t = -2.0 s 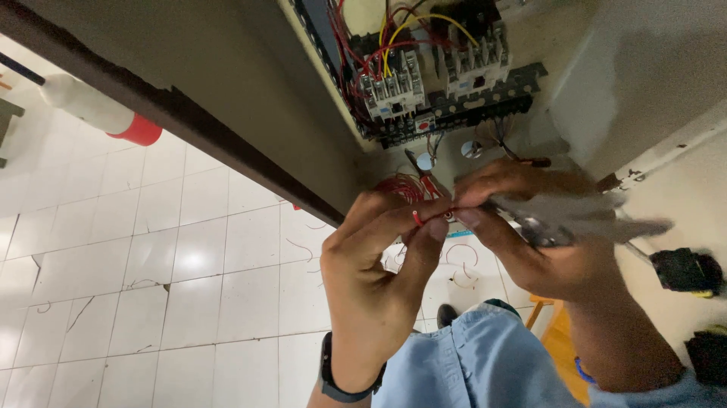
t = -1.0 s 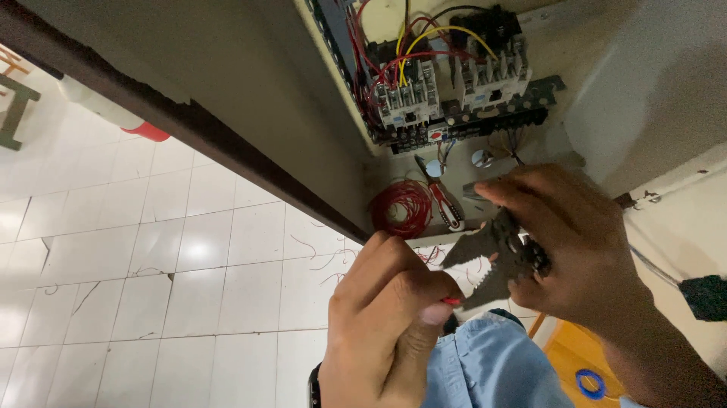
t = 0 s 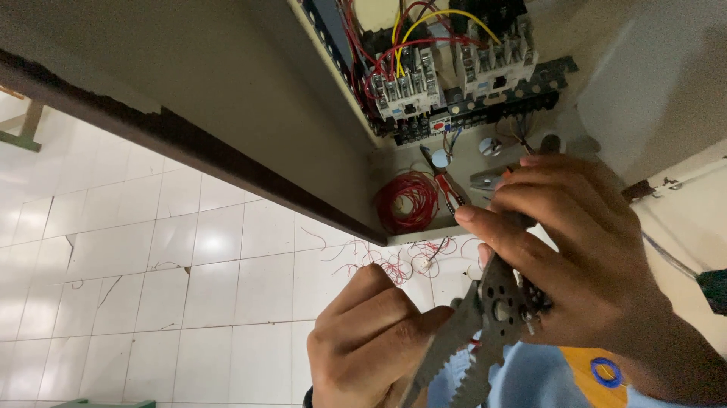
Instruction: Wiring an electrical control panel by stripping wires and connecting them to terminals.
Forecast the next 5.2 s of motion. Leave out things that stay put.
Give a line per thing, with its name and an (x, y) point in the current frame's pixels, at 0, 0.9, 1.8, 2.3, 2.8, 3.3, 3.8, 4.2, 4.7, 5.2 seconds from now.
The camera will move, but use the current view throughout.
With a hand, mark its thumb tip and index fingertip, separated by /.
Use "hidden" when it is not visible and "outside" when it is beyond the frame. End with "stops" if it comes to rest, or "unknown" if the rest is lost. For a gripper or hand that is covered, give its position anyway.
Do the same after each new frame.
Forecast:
gray wire stripper: (502, 307) (498, 327) (481, 333) (488, 342) (482, 323) (484, 289) (478, 293) (482, 308) (479, 307) (485, 304)
short red wire piece: (473, 342) (482, 362) (479, 383) (494, 399) (468, 360) (464, 310) (430, 325) (424, 354) (427, 359) (429, 353)
left hand: (438, 321)/(464, 326) (468, 352)/(439, 377) (462, 366)/(433, 384) (477, 384)/(439, 392) (460, 329)/(466, 357) (448, 315)/(452, 313) (409, 321)/(424, 320) (404, 323)/(419, 339) (403, 330)/(424, 340) (411, 353)/(430, 342)
right hand: (486, 265)/(464, 213) (468, 279)/(461, 249) (438, 284)/(437, 260) (433, 285)/(436, 270) (448, 264)/(447, 247) (457, 261)/(450, 233) (489, 270)/(456, 197) (466, 256)/(456, 212) (467, 256)/(444, 220) (473, 250)/(452, 223)

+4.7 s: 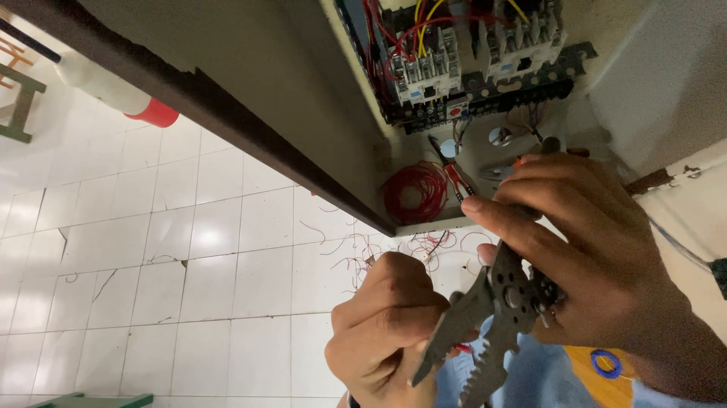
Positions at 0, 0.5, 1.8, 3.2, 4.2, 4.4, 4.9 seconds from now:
gray wire stripper: (511, 295) (515, 293) (518, 301) (700, 207) (525, 147) stops
short red wire piece: (461, 348) (463, 342) (467, 357) hidden (460, 233) (467, 237) (489, 195)
left hand: (438, 318)/(453, 329) (448, 341)/(460, 331) (446, 327)/(462, 337) (405, 398)/(390, 403) (447, 239)/(444, 249) (446, 244)/(443, 245) (477, 198)/(484, 196)
right hand: (495, 243)/(471, 206) (500, 238)/(477, 210) (497, 245)/(486, 224) (653, 175)/(654, 205) (486, 198)/(478, 167) (492, 239)/(478, 235) (498, 195)/(501, 197)

